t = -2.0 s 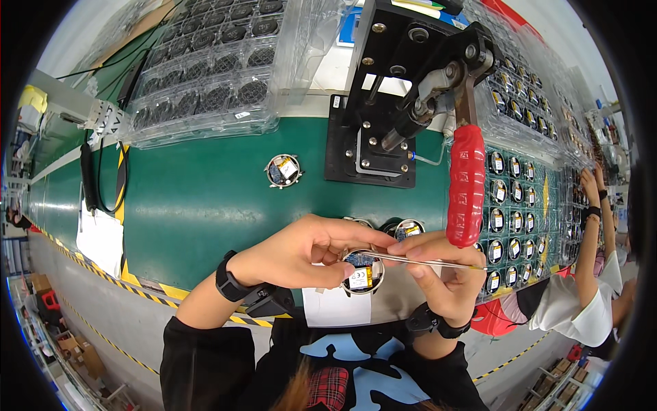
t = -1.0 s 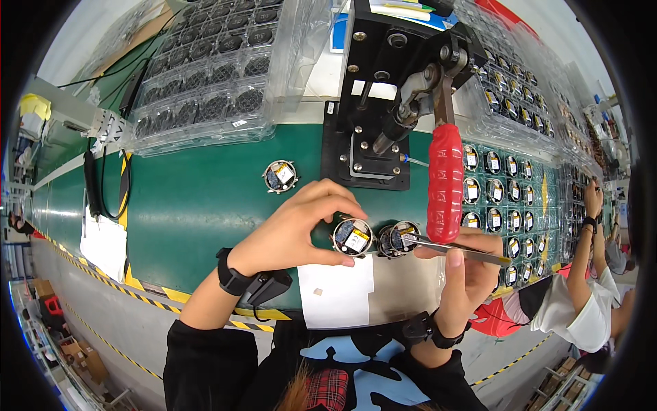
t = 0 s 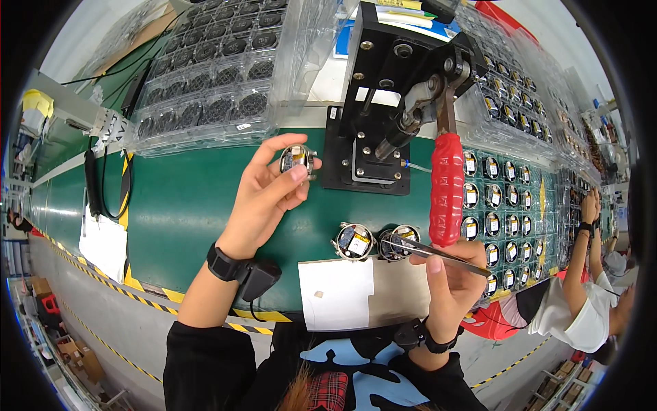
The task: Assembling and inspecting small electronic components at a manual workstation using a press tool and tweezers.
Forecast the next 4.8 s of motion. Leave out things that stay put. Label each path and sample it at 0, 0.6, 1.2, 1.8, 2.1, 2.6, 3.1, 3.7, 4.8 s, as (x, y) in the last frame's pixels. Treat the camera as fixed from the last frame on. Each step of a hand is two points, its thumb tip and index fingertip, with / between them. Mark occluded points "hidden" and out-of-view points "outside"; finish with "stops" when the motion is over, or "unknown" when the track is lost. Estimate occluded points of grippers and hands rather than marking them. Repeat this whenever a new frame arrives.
metal tweezers: (436, 255) (430, 259) (400, 246) (395, 245) (396, 247) (396, 244) (440, 258) (449, 261) (471, 186)
round watch case with battery: (297, 161) (300, 179) (336, 181) (358, 201) (361, 208) (362, 211) (351, 232) (347, 218) (310, 181)
left hand: (300, 166)/(302, 138) (315, 179)/(313, 158) (330, 196)/(335, 149) (338, 219)/(354, 168) (338, 226)/(360, 176) (346, 235)/(366, 182) (335, 226)/(362, 194) (339, 211)/(356, 189) (318, 182)/(309, 159)
right hand: (429, 259)/(442, 247) (424, 261)/(436, 249) (389, 258)/(411, 250) (395, 244)/(409, 245) (395, 248)/(410, 250) (399, 242)/(412, 244) (451, 257)/(455, 257) (446, 253)/(453, 254) (438, 221)/(470, 211)

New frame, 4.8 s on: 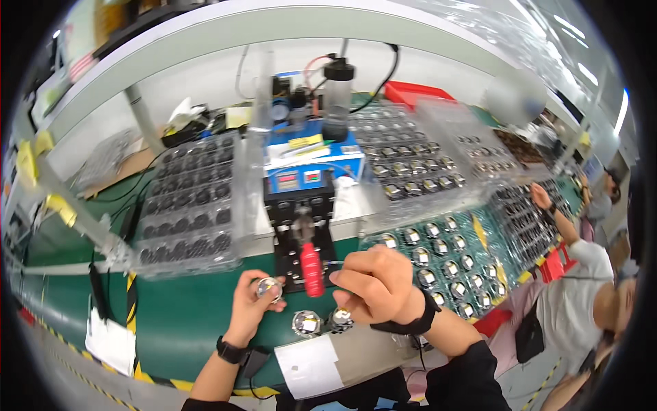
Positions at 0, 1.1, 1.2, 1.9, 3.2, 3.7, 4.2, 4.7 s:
left hand: (276, 290)/(267, 276) (308, 280)/(289, 258) (306, 279)/(288, 256) (203, 255)/(207, 225) (308, 341)/(313, 319) (335, 346)/(346, 330) (336, 340)/(344, 325) (291, 331)/(287, 313)
right hand: (328, 288)/(334, 276) (252, 135)/(253, 137) (247, 134)/(247, 134) (265, 296)/(275, 292) (344, 350)/(355, 342) (334, 345)/(338, 335) (331, 344)/(337, 331) (337, 355)/(343, 335)

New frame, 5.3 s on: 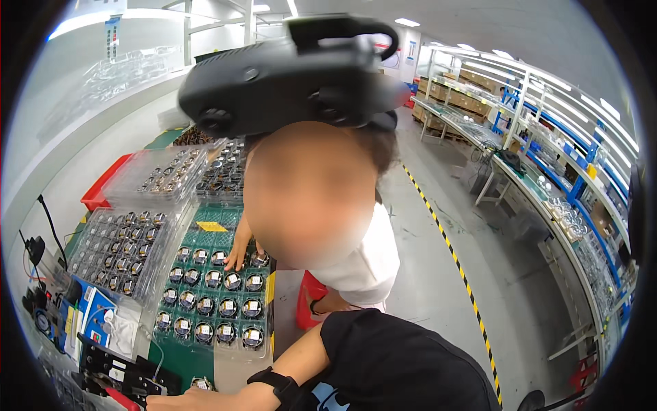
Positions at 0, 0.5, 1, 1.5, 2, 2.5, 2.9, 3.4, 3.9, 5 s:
left hand: outside outside outside outside outside outside/(146, 410) outside/(144, 406) outside/(143, 398) outside/(157, 407) outside/(185, 398)
right hand: outside outside outside outside outside outside outside/(167, 410) outside/(169, 406) outside (229, 232)/(231, 226)

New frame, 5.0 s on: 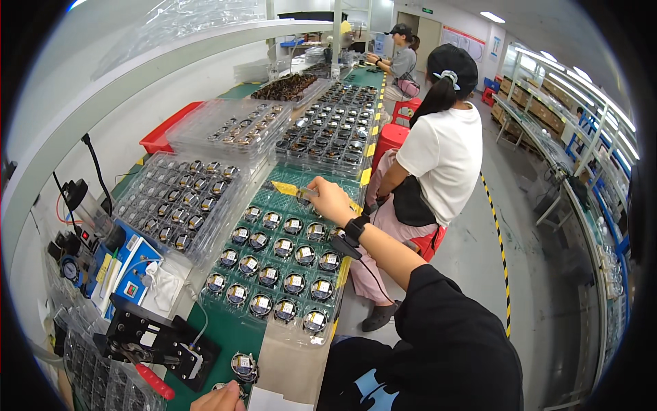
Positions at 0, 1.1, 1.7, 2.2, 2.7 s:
left hand: (239, 402)/(234, 388) (220, 401)/(217, 386) unknown

